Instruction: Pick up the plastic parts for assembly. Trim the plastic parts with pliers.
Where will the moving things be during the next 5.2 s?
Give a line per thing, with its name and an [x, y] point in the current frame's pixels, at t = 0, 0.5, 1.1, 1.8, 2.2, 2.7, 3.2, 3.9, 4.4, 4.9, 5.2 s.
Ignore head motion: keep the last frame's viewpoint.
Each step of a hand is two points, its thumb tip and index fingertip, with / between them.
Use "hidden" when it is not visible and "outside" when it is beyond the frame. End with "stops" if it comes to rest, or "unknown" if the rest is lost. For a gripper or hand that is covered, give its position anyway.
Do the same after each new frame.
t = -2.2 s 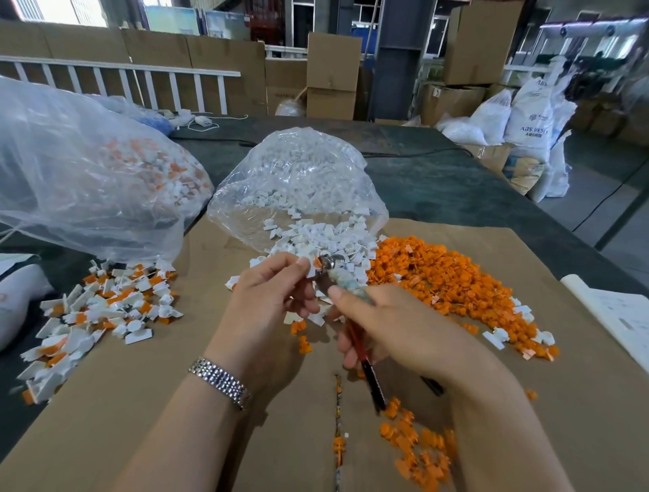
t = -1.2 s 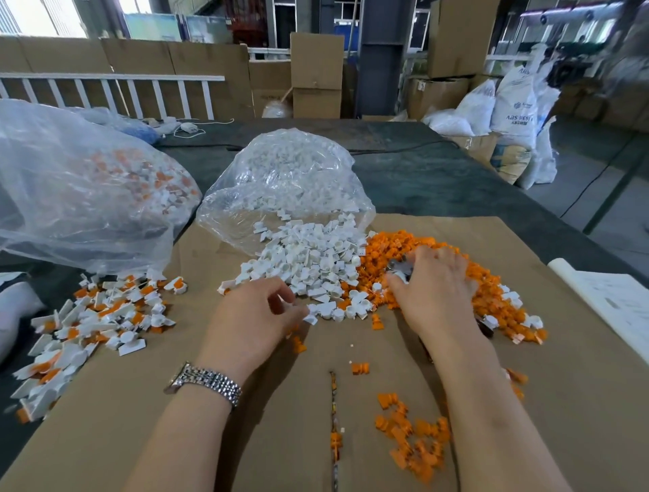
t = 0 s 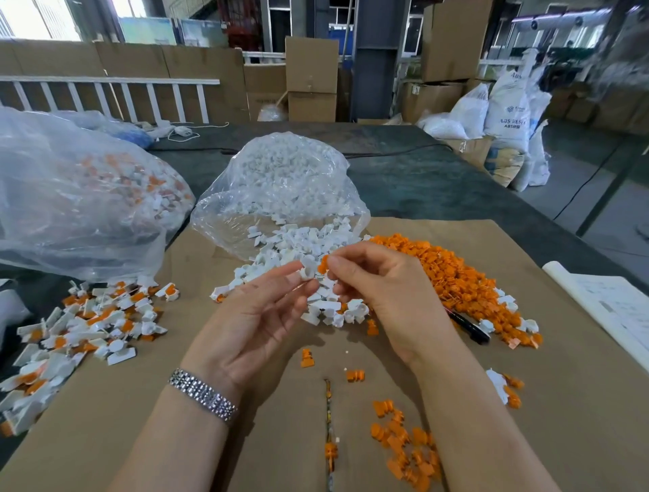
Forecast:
pliers with red and black handles: [446, 312] [446, 312] [446, 312] [446, 312] [446, 312] [409, 299] [398, 280] [319, 309] [314, 307] [315, 312] [378, 279]
small white plastic part: [307, 269] [309, 267] [309, 278] [308, 274] [302, 284] [297, 284] [288, 268] [276, 262] [276, 265] [278, 265] [281, 266]
small orange plastic part: [323, 264] [318, 270] [316, 271] [316, 274] [310, 286] [302, 284] [292, 268] [280, 262] [280, 263] [282, 263] [286, 265]
left hand: [300, 282]/[305, 267] [313, 289]/[307, 265] [320, 287]/[311, 270] [307, 274]/[311, 274] [307, 292]/[299, 286] [300, 289]/[298, 283] [290, 271]/[288, 266] [278, 264]/[276, 264] [279, 269]/[277, 273] stops
right hand: [332, 262]/[330, 261] [321, 266]/[323, 273] [315, 268]/[321, 275] [314, 282]/[314, 265] [305, 300]/[305, 276] [391, 303]/[426, 298] [390, 257]/[383, 284] [308, 307]/[302, 320] [287, 295]/[307, 329] [292, 297]/[302, 330] [357, 251]/[355, 284]

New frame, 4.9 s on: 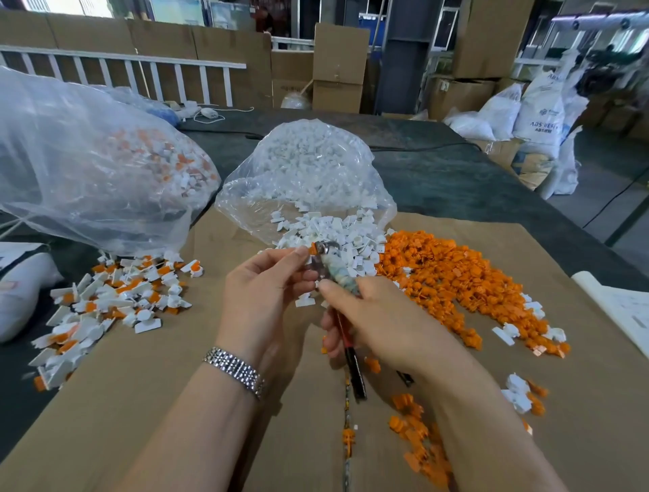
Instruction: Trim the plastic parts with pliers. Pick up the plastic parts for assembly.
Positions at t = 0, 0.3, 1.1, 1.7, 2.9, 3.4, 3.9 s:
pliers with red and black handles: [345, 299] [409, 272] [436, 282] stops
small white plastic part: hidden hidden [314, 294] [343, 279] [337, 271] [346, 272] [339, 267]
small orange plastic part: [372, 364] [372, 364] [373, 367] hidden [346, 265] stops
left hand: [308, 253]/[306, 257] [305, 251]/[310, 256] [337, 295]/[331, 292] [343, 290]/[348, 276] [336, 265]/[352, 263] [349, 276]/[354, 259] [341, 277]/[353, 266]
right hand: [320, 283]/[327, 316] [388, 243]/[381, 276] [359, 362]/[379, 345] [384, 282]/[373, 271] [356, 260]/[354, 259] [349, 259]/[361, 271] [352, 271]/[350, 252]

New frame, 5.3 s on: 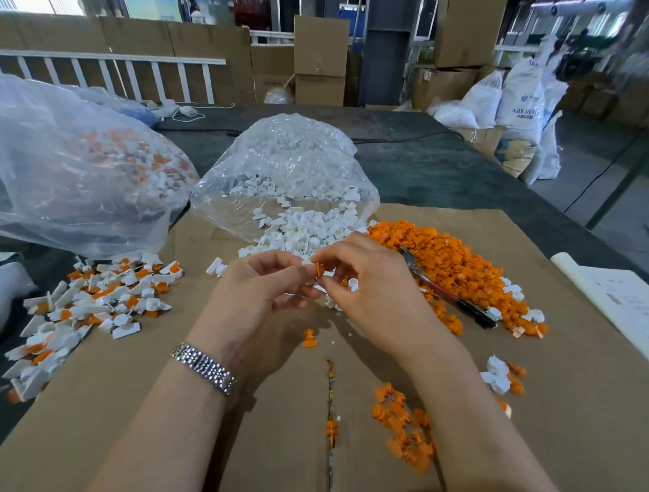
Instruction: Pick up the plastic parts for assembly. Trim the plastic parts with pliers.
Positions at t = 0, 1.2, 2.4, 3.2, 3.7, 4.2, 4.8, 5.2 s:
pliers with red and black handles: [428, 282] [355, 282] [338, 287] [412, 269] [404, 273] [466, 314] stops
small white plastic part: [310, 267] [286, 241] [291, 247] [204, 263] hidden hidden hidden hidden
small orange plastic part: [319, 269] [294, 241] [298, 246] hidden hidden hidden hidden hidden
small orange plastic part: [309, 339] [309, 339] [309, 339] [309, 339] [309, 339] [313, 333] [328, 251] [318, 264]
left hand: [316, 272]/[308, 272] [293, 243]/[286, 243] [294, 253]/[292, 254] [213, 255]/[203, 243] [297, 281]/[294, 283] [290, 287]/[293, 285] [309, 264]/[321, 250] [307, 259]/[319, 255]
right hand: [321, 276]/[312, 259] [338, 287]/[339, 304] [307, 280]/[330, 304] [392, 270]/[419, 271] [365, 273]/[393, 256] [309, 328]/[310, 322] [337, 250]/[336, 240] [325, 255]/[317, 256]

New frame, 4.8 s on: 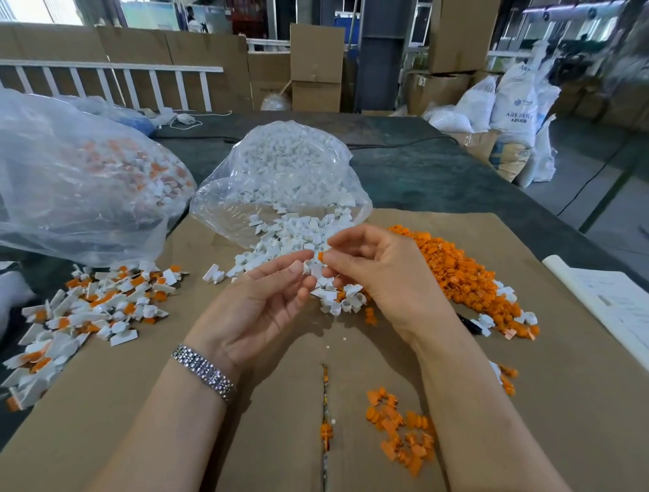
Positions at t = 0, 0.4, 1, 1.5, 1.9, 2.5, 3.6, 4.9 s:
pliers with red and black handles: [461, 320] [461, 320] [461, 320] [461, 320] [461, 320] [461, 320] [461, 320] [336, 298]
small white plastic part: [309, 266] [305, 275] [318, 268] [311, 267] [304, 261] [303, 262] [301, 271] [293, 253]
small orange plastic part: [321, 257] [311, 270] [321, 260] [319, 265] [315, 261] [314, 260] [310, 272] [300, 254]
left hand: [303, 270]/[315, 256] [301, 265]/[313, 261] [313, 287]/[327, 257] [307, 271]/[321, 271] [302, 267]/[321, 266] [301, 266]/[323, 262] [306, 274]/[299, 272] [298, 256]/[290, 256]
right hand: [330, 256]/[329, 246] [318, 261]/[311, 262] [331, 258]/[324, 254] [326, 266]/[317, 258] [325, 269]/[315, 249] [317, 274]/[315, 251] [314, 285]/[312, 257] [311, 277]/[331, 309]

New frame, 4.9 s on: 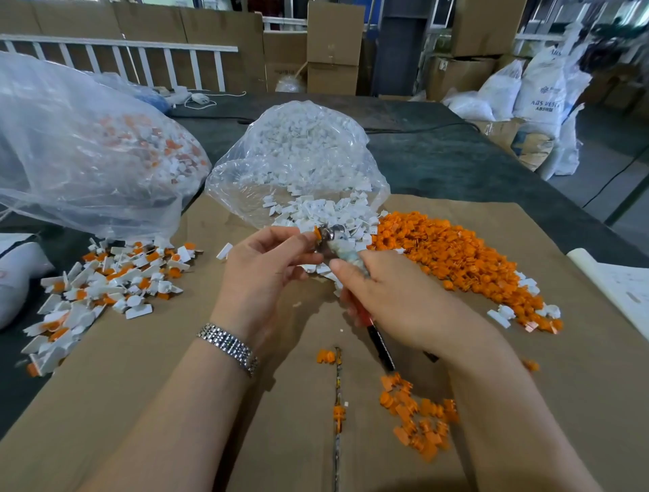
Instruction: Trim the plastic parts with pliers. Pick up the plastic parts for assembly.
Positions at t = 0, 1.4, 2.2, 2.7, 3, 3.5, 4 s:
pliers with red and black handles: [357, 279] hidden [462, 284] stops
small white plastic part: hidden [289, 268] [315, 245] [329, 240] [326, 238] [329, 244] [321, 235]
small orange plastic part: hidden hidden [354, 245] [337, 242] [336, 240] [337, 240] [333, 233]
left hand: [314, 237]/[307, 236] [285, 264]/[281, 269] [312, 262]/[311, 245] [327, 256]/[325, 245] [322, 253]/[330, 239] [330, 250]/[333, 230] [322, 250]/[332, 231]
right hand: [328, 258]/[347, 292] [363, 273]/[376, 257] [361, 245]/[354, 241] [342, 240]/[342, 243] [341, 239]/[339, 240] [337, 241]/[345, 249] [337, 245]/[334, 211]

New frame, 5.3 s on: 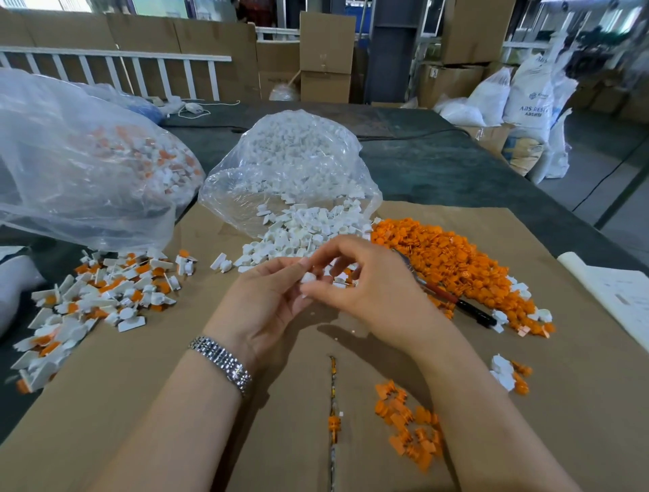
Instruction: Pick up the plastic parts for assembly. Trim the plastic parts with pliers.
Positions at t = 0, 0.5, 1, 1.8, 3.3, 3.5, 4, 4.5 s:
pliers with red and black handles: [431, 287] [431, 287] [431, 287] [431, 287] [413, 259] [361, 280] [349, 283] [335, 282]
small white plastic part: [308, 278] [308, 268] [315, 258] [311, 255] [291, 245] [295, 237] [301, 239] [298, 249]
small orange plastic part: hidden [320, 267] [324, 260] [319, 255] [297, 243] [304, 239] [308, 238] [304, 247]
left hand: [310, 264]/[313, 266] [313, 265]/[327, 255] [315, 263]/[327, 262] [317, 260]/[310, 261] [295, 245]/[296, 250] [301, 240]/[303, 242] [307, 243]/[305, 246] [305, 255]/[297, 255]
right hand: [305, 283]/[311, 268] [307, 279]/[315, 253] [322, 264]/[320, 252] [316, 269]/[319, 242] [395, 245]/[398, 270] [344, 271]/[354, 295] [325, 269]/[343, 298] [306, 264]/[343, 293]

